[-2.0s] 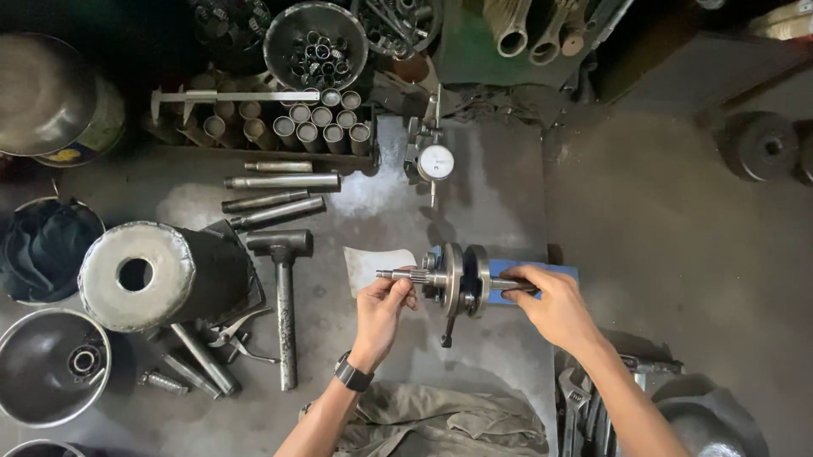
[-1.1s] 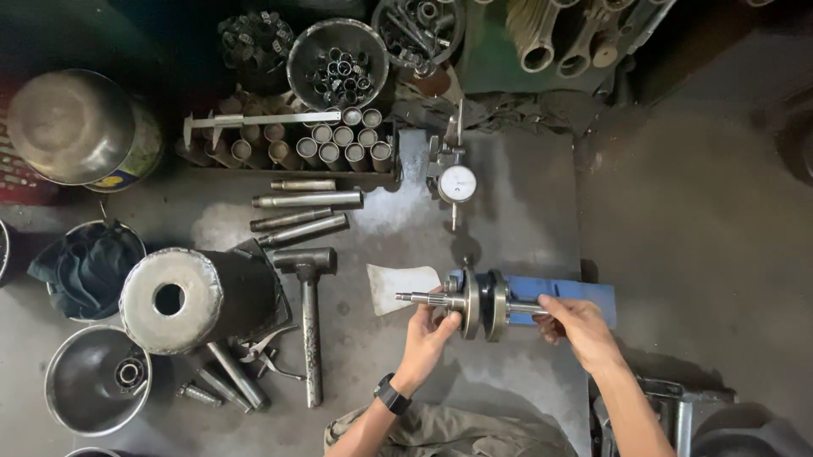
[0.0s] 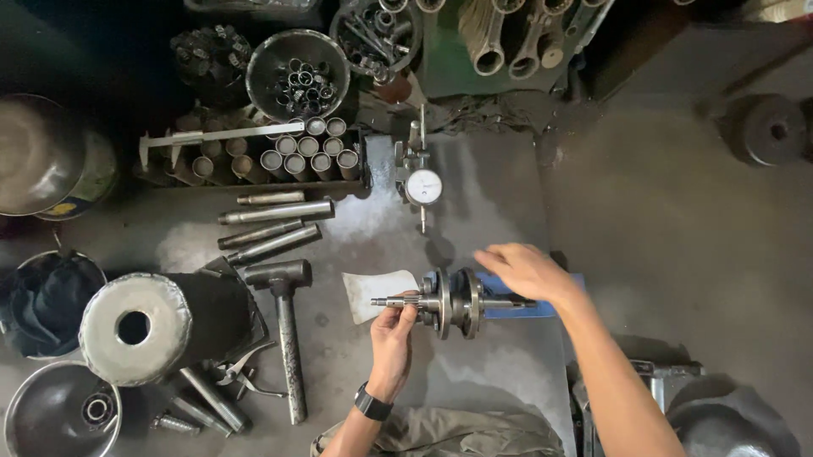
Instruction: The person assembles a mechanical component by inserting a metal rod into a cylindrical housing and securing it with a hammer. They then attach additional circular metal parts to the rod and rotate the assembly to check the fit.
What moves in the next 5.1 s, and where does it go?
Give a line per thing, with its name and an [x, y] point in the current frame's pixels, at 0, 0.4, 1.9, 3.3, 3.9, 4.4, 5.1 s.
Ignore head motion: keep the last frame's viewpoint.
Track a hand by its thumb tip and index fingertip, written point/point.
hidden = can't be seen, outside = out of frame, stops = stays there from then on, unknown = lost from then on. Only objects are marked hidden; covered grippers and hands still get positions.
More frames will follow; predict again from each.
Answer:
steel crankshaft with connecting rod: [455, 303] [470, 320] [461, 319] [458, 304] stops
left hand: [412, 306]/[416, 294] [417, 313]/[422, 308] [418, 324]/[422, 306] [398, 316]/[405, 307] [405, 315]/[408, 287] [435, 328]/[423, 291] [434, 326]/[423, 291]
right hand: [478, 253]/[474, 255] [520, 342]/[518, 324] [488, 332]/[490, 303] [516, 292]/[510, 315] [512, 297]/[506, 309] [505, 314]/[501, 301] [504, 307]/[498, 300]

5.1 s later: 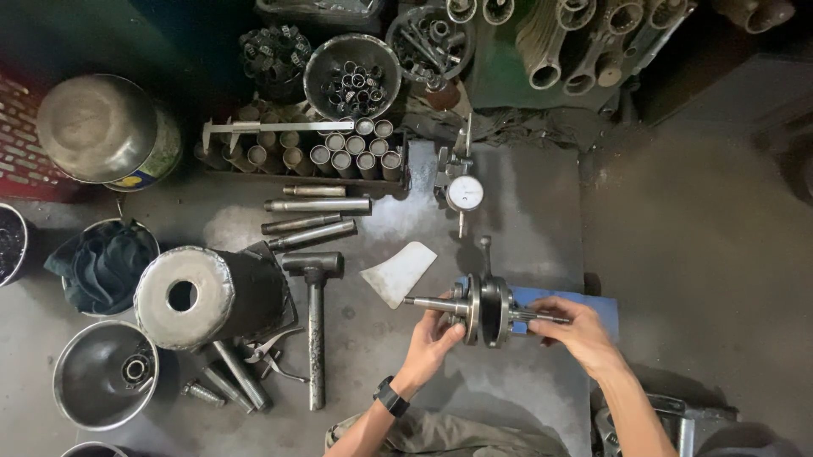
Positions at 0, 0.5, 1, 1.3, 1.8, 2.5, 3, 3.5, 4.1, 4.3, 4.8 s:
steel crankshaft with connecting rod: [486, 311] [497, 327] [501, 367] [602, 382] outside outside [599, 362] [500, 313] [494, 309] [489, 309] [486, 310]
left hand: [462, 330]/[453, 294] [447, 308]/[455, 303] [463, 317]/[490, 323] [595, 306]/[607, 312] outside outside [518, 338]/[527, 319] [438, 309]/[447, 295] [438, 307]/[444, 294] [448, 314]/[444, 292] [463, 323]/[455, 294]
right hand: [534, 320]/[528, 313] [554, 350]/[553, 338] [553, 355]/[516, 330] [568, 436]/[594, 330] outside outside [645, 416]/[656, 328] [551, 332]/[549, 311] [541, 322]/[539, 305] [539, 323]/[536, 294] [535, 318]/[531, 320]

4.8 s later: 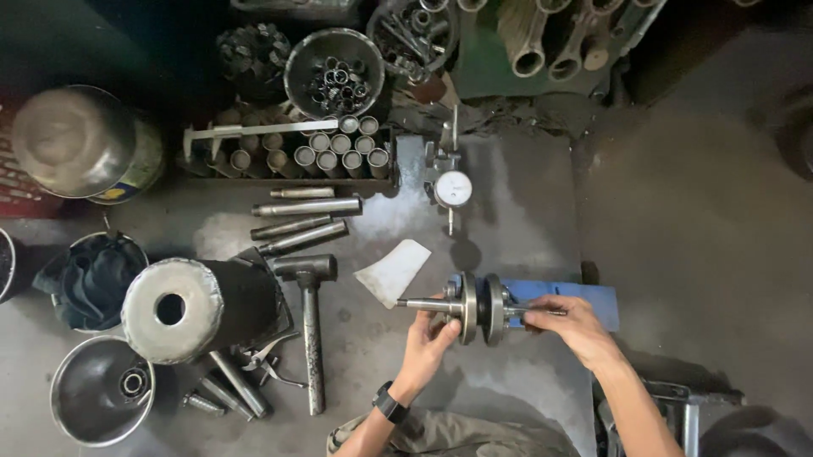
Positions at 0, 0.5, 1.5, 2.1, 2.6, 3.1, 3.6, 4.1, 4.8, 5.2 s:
steel crankshaft with connecting rod: [479, 308] [479, 309] [478, 308] [495, 366] [661, 399] outside outside [650, 408] [493, 319] [485, 313]
left hand: [455, 324]/[447, 294] [454, 324]/[446, 294] [433, 314]/[435, 300] [436, 313]/[469, 313] [701, 343]/[700, 334] [753, 452]/[744, 399] outside [582, 368]/[585, 342] [436, 322]/[440, 304] [435, 316]/[439, 302]
right hand: [529, 314]/[526, 315] [529, 313]/[524, 314] [530, 312]/[526, 312] [574, 349]/[524, 319] [627, 443]/[668, 369] outside outside outside/[735, 355] [551, 335]/[544, 312] [534, 327]/[530, 307]

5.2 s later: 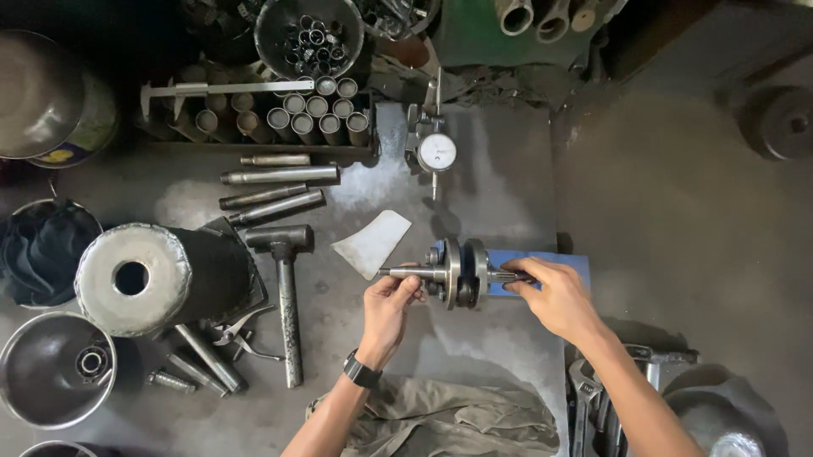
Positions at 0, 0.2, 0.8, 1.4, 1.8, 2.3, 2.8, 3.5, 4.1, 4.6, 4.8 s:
left hand: [414, 279]/[418, 265] [412, 280]/[416, 264] [434, 289]/[424, 260] [435, 291]/[425, 261] [435, 292]/[423, 262] [434, 292]/[424, 262] [435, 292]/[424, 262] [423, 292]/[419, 266] [416, 287]/[418, 264] [406, 276]/[416, 263] [406, 275]/[416, 264]
right hand: [512, 286]/[508, 267] [511, 286]/[509, 264] [509, 275]/[503, 281] [507, 275]/[502, 284] [508, 282]/[501, 269] [505, 284]/[502, 278] [511, 270]/[503, 284] [510, 282]/[504, 273] [522, 267]/[508, 264] [495, 282]/[489, 260] [492, 284]/[480, 267]

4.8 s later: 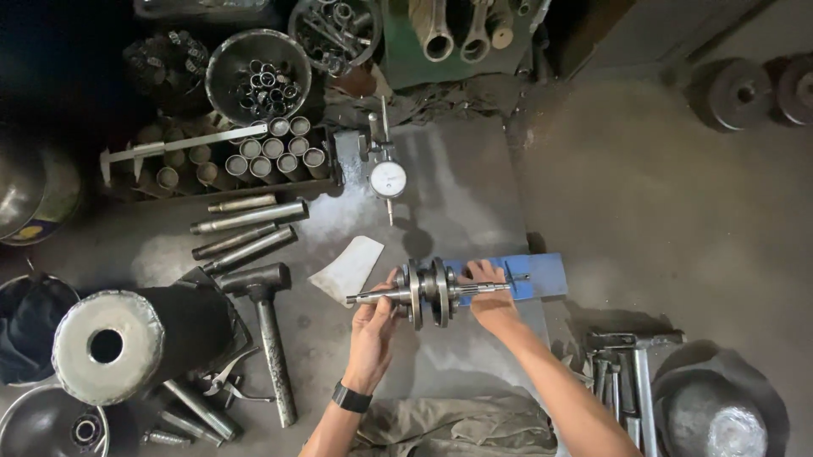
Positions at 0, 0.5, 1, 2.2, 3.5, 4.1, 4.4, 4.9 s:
left hand: [384, 299]/[392, 286] [382, 298]/[391, 285] [382, 299]/[390, 285] [380, 300]/[389, 286] [386, 299]/[396, 286] [385, 301]/[394, 288] [386, 304]/[395, 289] [404, 313]/[392, 282]
right hand: [475, 292]/[462, 277] [493, 292]/[482, 274] [438, 297]/[434, 267] [439, 303]/[433, 270] [490, 289]/[467, 267] [486, 279]/[495, 281] [489, 271]/[485, 292] [484, 283]/[485, 296]

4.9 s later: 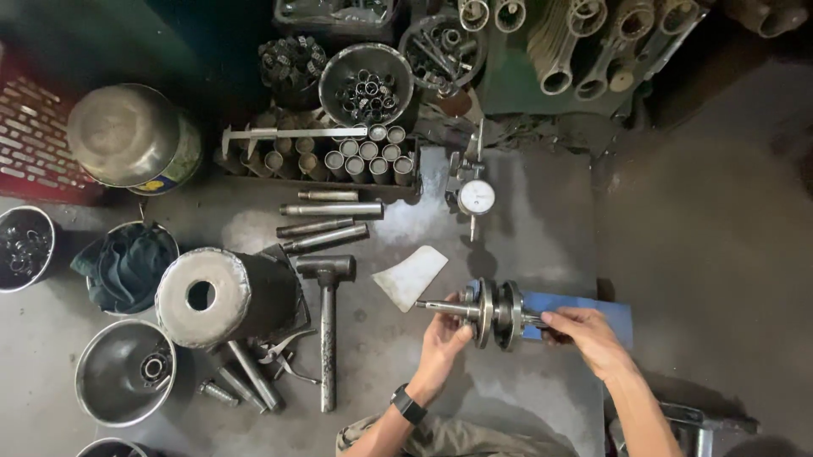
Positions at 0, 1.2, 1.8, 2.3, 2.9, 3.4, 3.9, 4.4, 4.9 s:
steel crankshaft with connecting rod: [498, 315] [496, 314] [496, 314] [496, 315] [495, 314] [493, 314] [521, 349] [597, 398] outside
left hand: [466, 326]/[456, 294] [472, 329]/[465, 297] [471, 329]/[464, 297] [470, 329]/[463, 297] [470, 328]/[462, 297] [463, 324]/[454, 297] [469, 308]/[480, 301] [534, 306]/[560, 320] outside
right hand: [547, 316]/[545, 330] [543, 328]/[539, 311] [542, 330]/[540, 314] [549, 313]/[542, 328] [549, 316]/[541, 312] [547, 322]/[540, 315] [594, 386]/[590, 392] outside/[631, 350] outside

